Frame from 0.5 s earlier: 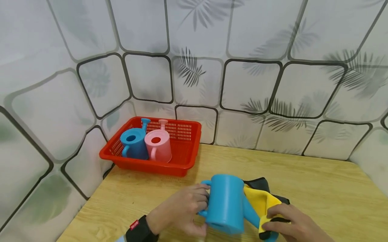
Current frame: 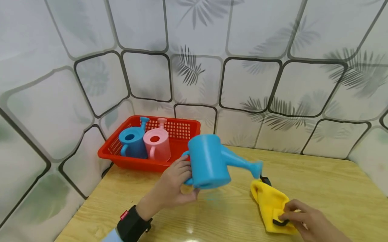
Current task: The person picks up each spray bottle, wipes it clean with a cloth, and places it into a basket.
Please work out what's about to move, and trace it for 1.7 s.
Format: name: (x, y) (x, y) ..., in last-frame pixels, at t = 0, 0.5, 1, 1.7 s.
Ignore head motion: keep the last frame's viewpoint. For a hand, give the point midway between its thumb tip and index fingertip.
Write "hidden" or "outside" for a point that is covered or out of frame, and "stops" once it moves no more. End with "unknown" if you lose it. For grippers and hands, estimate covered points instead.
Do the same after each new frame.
blue watering can: (209, 161) (178, 136) (178, 142) hidden
left hand: (198, 183) (177, 150) (178, 149) unknown

